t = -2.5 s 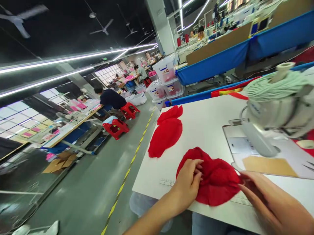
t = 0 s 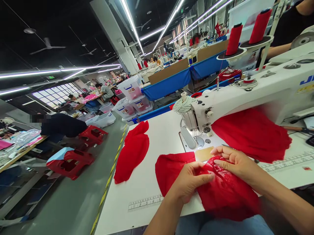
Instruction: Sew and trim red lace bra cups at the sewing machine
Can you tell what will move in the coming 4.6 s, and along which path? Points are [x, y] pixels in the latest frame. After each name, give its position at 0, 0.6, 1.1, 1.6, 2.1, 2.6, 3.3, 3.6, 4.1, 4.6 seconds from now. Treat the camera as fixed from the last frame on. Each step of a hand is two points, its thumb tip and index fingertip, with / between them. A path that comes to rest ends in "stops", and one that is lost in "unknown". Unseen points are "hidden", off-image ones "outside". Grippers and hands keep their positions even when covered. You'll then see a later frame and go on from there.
red lace bra cup: [227, 191] [227, 180] [225, 175] [202, 167] [200, 162] [201, 161] [235, 192] [228, 209] [217, 193] [204, 185]
left hand: [218, 178]/[215, 172] [201, 161]/[206, 161] [201, 162]/[202, 155] [179, 154]/[184, 152] [179, 152]/[179, 151] [182, 152]/[182, 149] outside/[214, 214] [223, 214]/[211, 179] [204, 173]/[202, 170] [188, 155]/[188, 158]
right hand: [212, 159]/[211, 156] [250, 161]/[239, 160] [255, 160]/[243, 160] [219, 158]/[213, 149] [219, 162]/[219, 145] [224, 163]/[221, 143] [233, 161]/[228, 152] [207, 186]/[195, 182] [209, 159]/[206, 157] [236, 153]/[234, 156]

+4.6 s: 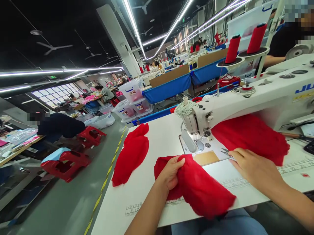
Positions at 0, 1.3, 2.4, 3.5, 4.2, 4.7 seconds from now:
metal thread snips: [228, 154] [210, 172] [213, 176] [227, 166] [214, 172] [213, 172]
left hand: [189, 158]/[189, 162] [200, 161]/[198, 165] [204, 165]/[200, 171] [207, 173]/[205, 173] [210, 180]/[199, 175] [218, 187]/[197, 177]
right hand: [236, 158]/[234, 161] [206, 171]/[209, 179] [209, 164]/[213, 183] [215, 161]/[214, 169] [201, 173]/[206, 181] [203, 179]/[206, 181]

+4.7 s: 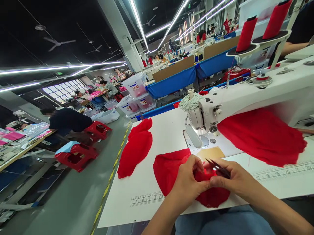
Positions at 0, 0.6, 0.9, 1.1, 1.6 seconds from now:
metal thread snips: [219, 169] [227, 163] [222, 167] [225, 167] [217, 169]
left hand: [223, 184]/[202, 173] [217, 172]/[211, 181] [209, 169]/[204, 175] [198, 163]/[197, 172] [200, 163]/[198, 173]
right hand: [208, 175]/[210, 177] [215, 161]/[215, 167] [209, 175]/[209, 173] [210, 168]/[215, 175] [219, 176]/[211, 163]

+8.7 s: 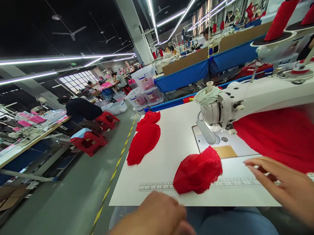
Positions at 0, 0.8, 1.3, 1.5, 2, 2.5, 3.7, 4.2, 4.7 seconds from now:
red lace bra cup: [198, 172] [216, 186] [216, 184] [220, 187] [218, 182] [227, 184] [213, 172] [209, 166] [213, 162]
left hand: [193, 217]/[175, 231] [184, 170]/[187, 158] [176, 210]/[186, 199] [213, 194]/[204, 168] [215, 155]/[208, 163] [210, 149]/[205, 159] [195, 158]/[198, 150] [208, 202]/[205, 191] [222, 189]/[212, 186]
right hand: [247, 172]/[243, 168] [236, 170]/[233, 163] [239, 174]/[232, 173] [240, 178]/[234, 179] [232, 161]/[231, 165] [232, 152]/[232, 153] [239, 169]/[231, 162] [226, 189]/[228, 197] [217, 187]/[219, 188]

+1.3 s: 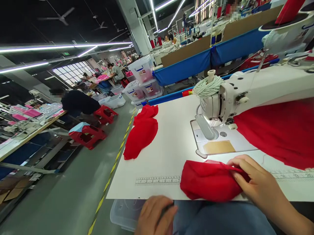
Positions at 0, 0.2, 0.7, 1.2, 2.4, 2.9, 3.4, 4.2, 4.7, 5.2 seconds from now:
red lace bra cup: [212, 181] [217, 184] [213, 179] [223, 180] [210, 168] [206, 162] [210, 158] [213, 169] [208, 160] [202, 158]
left hand: [171, 205]/[181, 195] [209, 190]/[201, 164] [213, 152]/[205, 159] [208, 145]/[202, 155] [192, 153]/[195, 146] [204, 197]/[201, 186] [219, 186]/[208, 182] [228, 184]/[213, 176] [220, 171]/[220, 182] [215, 177]/[214, 175]
right hand: [237, 170]/[229, 168] [238, 175]/[231, 176] [231, 158]/[229, 161] [231, 148]/[231, 149] [237, 165]/[229, 158] [222, 185]/[224, 193] [213, 184]/[215, 184] [230, 166]/[227, 168] [223, 172]/[222, 162] [222, 171]/[221, 170]

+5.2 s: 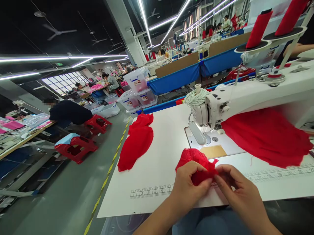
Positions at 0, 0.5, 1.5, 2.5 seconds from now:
red lace bra cup: [196, 163] [195, 168] [188, 145] [204, 138]
left hand: [210, 181]/[208, 179] [207, 169]/[199, 179] [197, 159]/[197, 161] [202, 143]/[204, 150]
right hand: [215, 174]/[215, 174] [212, 178]/[204, 157] [208, 156]/[200, 158] [214, 143]/[210, 149]

